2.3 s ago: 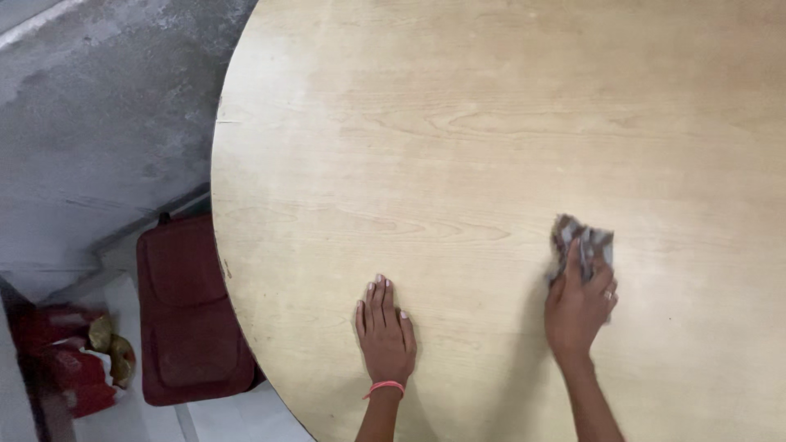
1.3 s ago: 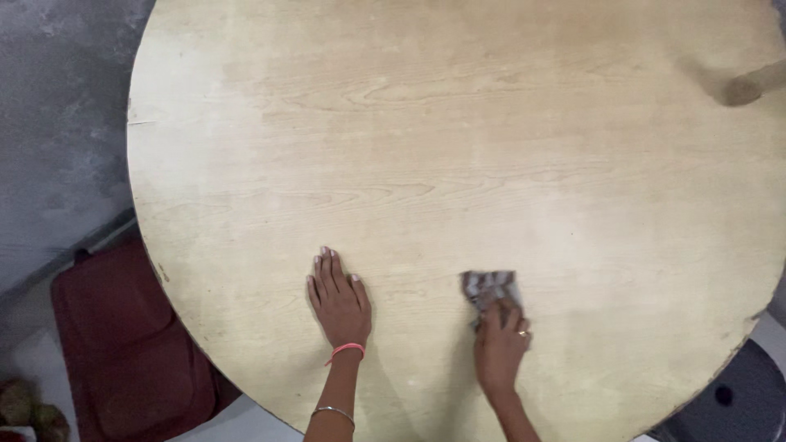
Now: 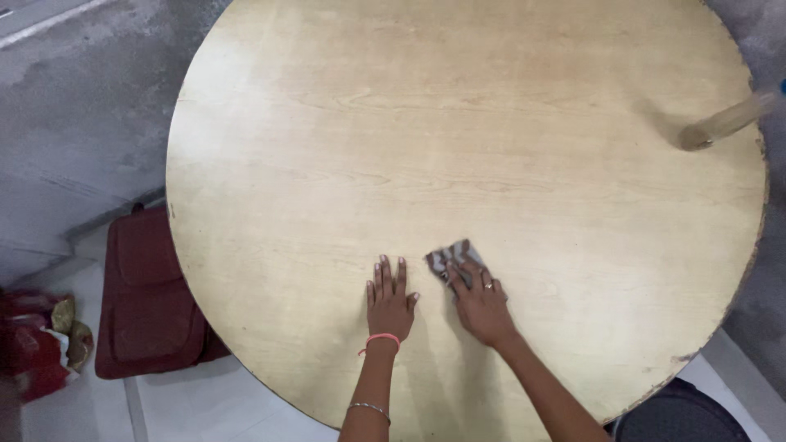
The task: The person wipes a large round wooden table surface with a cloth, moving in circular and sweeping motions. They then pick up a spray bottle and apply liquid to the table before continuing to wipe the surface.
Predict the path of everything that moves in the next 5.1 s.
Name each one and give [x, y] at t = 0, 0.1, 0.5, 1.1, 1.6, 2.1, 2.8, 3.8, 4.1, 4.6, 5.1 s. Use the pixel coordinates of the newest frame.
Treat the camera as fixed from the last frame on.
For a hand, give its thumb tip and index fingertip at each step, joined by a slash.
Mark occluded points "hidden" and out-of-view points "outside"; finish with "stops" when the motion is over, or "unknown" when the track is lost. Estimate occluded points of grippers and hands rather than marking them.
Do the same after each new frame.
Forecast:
brown and grey zigzag cloth: [456, 263] [477, 244] [541, 281] [545, 149] [502, 213] [510, 118] [500, 184] [529, 221] [605, 142] [574, 166] [575, 75]
left hand: [415, 293]/[400, 259] [417, 290]/[402, 256] [477, 315]/[439, 255] [481, 300]/[459, 232] [487, 295]/[455, 214] [484, 294]/[444, 218] [486, 289]/[454, 219] [484, 294]/[473, 241] [533, 293]/[481, 251] [578, 223]/[537, 165] [586, 221]/[535, 171]
right hand: [461, 299]/[453, 263] [483, 280]/[478, 244] [543, 317]/[538, 282] [564, 186]/[546, 151] [525, 251]/[503, 220] [529, 156]/[510, 126] [527, 214]/[503, 193] [562, 249]/[531, 230] [627, 175]/[605, 149] [602, 196]/[577, 174] [594, 102]/[575, 78]

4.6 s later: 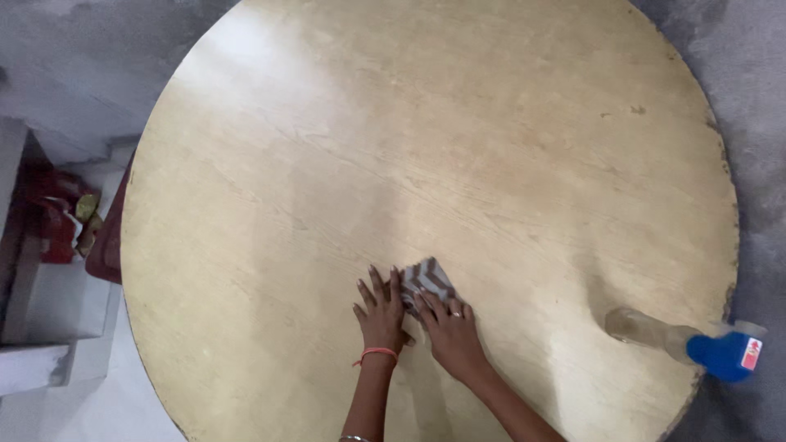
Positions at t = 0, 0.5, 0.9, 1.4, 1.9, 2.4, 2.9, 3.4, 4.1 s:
brown and grey zigzag cloth: [425, 285] [477, 184] [518, 261] [473, 251] [474, 363] [451, 367] [430, 414] [500, 408] [469, 272]
left hand: [411, 344]/[390, 268] [419, 345]/[388, 273] [424, 346]/[393, 275] [424, 367]/[403, 292] [419, 389]/[400, 318] outside/[366, 388] [397, 422]/[370, 353] outside/[378, 369] outside/[387, 376]
right hand: [439, 329]/[421, 296] [488, 221]/[475, 188] [520, 302]/[515, 265] [490, 294]/[472, 258] [486, 414]/[471, 373] [466, 411]/[449, 371] outside/[431, 423] outside/[495, 409] [482, 312]/[466, 275]

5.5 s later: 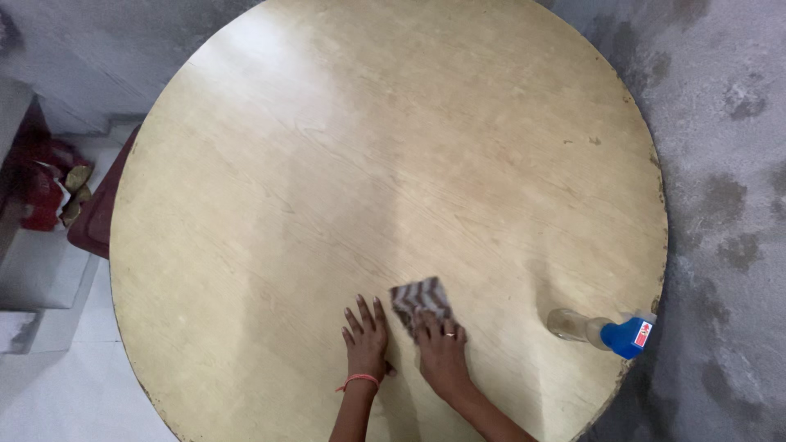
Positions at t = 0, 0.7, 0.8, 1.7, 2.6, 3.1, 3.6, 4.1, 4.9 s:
brown and grey zigzag cloth: [421, 304] [477, 303] [456, 319] [477, 374] [527, 368] [552, 345] [493, 378] stops
clear spray bottle with blue nozzle: [597, 331] [597, 331] [597, 331] [597, 331] [492, 358] [516, 346] [531, 297] [574, 235] [548, 182]
left hand: [393, 374]/[374, 298] [395, 371]/[376, 300] [393, 368]/[376, 303] [624, 427]/[578, 343] [525, 388]/[506, 372] [554, 353]/[521, 330] [550, 313]/[517, 267] [509, 297]/[468, 268] [513, 307]/[462, 259]
right hand: [428, 348]/[420, 314] [478, 346]/[474, 311] [460, 362]/[455, 329] [502, 438]/[505, 412] [557, 428]/[538, 391] [544, 362]/[550, 330] [526, 274]/[517, 268] [554, 208]/[547, 204] [519, 159]/[527, 159]

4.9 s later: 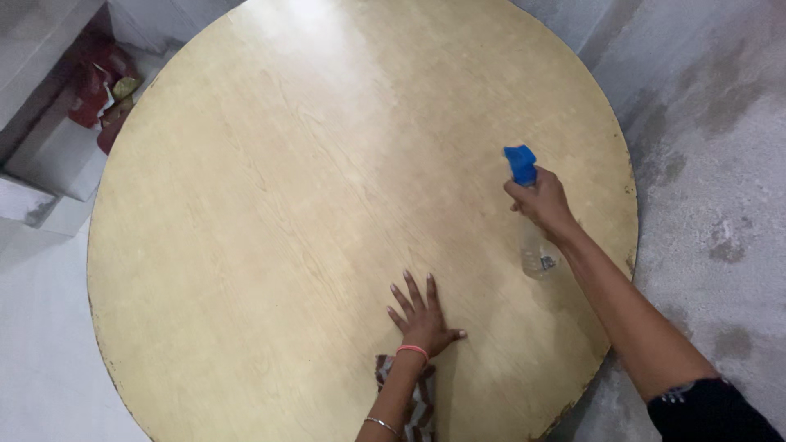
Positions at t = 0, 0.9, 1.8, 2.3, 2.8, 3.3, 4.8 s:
brown and grey zigzag cloth: [415, 399] [415, 399] [415, 399] [415, 399] [415, 399] [415, 399] [459, 344]
clear spray bottle with blue nozzle: [531, 214] [537, 170] [593, 288] [558, 335] [450, 327] [335, 300] [303, 299]
left hand: [469, 336]/[427, 275] [462, 337]/[422, 274] [464, 338]/[428, 279] [451, 333]/[422, 295] [396, 315]/[368, 282] [342, 328]/[326, 276] [416, 350]/[394, 296]
right hand: [505, 183]/[514, 185] [510, 143]/[518, 140] [576, 253]/[583, 248] [530, 306]/[535, 301] [420, 301]/[427, 296] [295, 303]/[312, 293] [449, 357]/[465, 321]

